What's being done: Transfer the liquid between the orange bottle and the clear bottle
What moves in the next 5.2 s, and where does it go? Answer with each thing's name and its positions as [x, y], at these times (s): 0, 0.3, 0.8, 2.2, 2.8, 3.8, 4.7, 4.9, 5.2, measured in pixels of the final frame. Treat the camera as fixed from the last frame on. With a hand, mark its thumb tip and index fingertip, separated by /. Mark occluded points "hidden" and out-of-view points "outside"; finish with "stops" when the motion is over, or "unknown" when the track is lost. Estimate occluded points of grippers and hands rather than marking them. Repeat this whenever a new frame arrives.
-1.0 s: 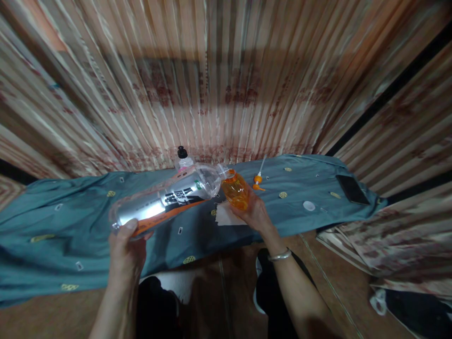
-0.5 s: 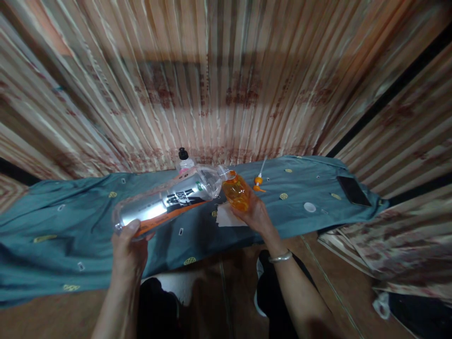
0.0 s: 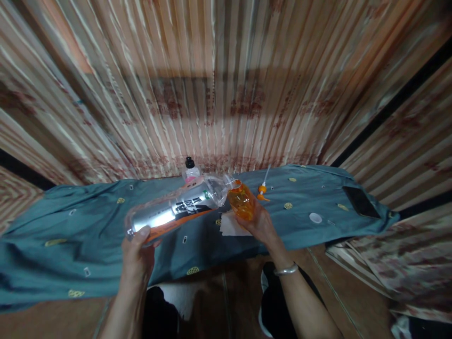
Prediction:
left hand: [153, 224]/[145, 210] [151, 224]/[144, 213] [152, 225]/[144, 212] [151, 224]/[137, 203] [149, 226]/[141, 205] [150, 226]/[136, 203] stops

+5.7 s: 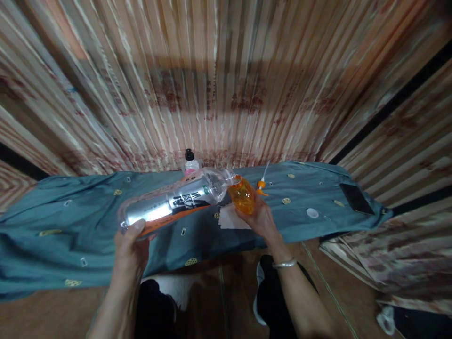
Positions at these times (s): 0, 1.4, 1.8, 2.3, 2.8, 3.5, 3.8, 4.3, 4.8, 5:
left hand: [149, 217]/[136, 194] [147, 217]/[136, 196] [147, 217]/[138, 198] [148, 217]/[137, 194] [147, 216]/[138, 197] [148, 217]/[134, 197] [147, 217]/[136, 198] [146, 218]/[133, 197] [146, 218]/[138, 204] [146, 219]/[139, 206]

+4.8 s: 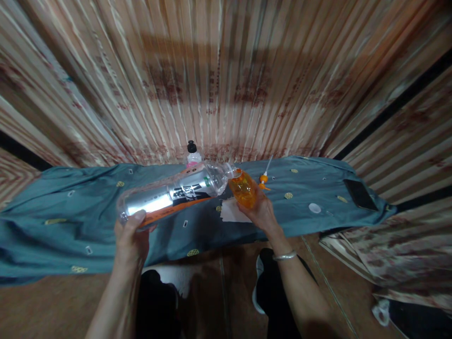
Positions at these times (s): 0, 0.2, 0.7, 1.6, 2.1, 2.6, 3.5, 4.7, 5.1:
left hand: [147, 208]/[140, 195] [147, 209]/[140, 196] [148, 209]/[141, 195] [149, 209]/[140, 190] [150, 209]/[142, 189] [149, 209]/[138, 186] [149, 210]/[133, 186] [147, 210]/[138, 195] [147, 210]/[138, 195]

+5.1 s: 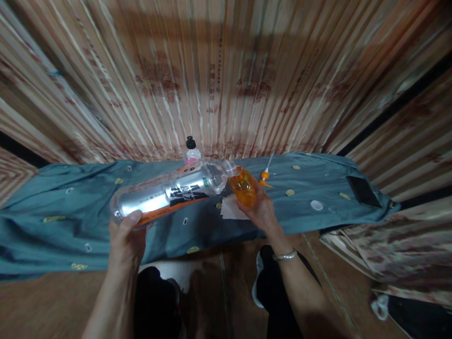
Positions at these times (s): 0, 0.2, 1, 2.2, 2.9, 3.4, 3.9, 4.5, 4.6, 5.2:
left hand: [144, 209]/[135, 193] [145, 209]/[134, 191] [145, 208]/[132, 190] [145, 207]/[132, 186] [145, 208]/[133, 189] [146, 208]/[135, 192] [147, 208]/[134, 189] [145, 208]/[129, 185] stops

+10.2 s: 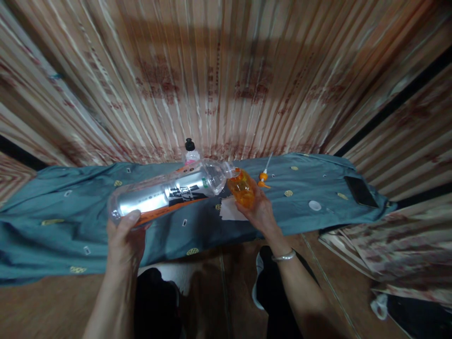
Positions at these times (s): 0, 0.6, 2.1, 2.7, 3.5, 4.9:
left hand: [144, 207]/[133, 186] [145, 206]/[134, 187] [146, 206]/[126, 180] [146, 207]/[125, 182] [143, 212]/[119, 185] [144, 208]/[126, 186]

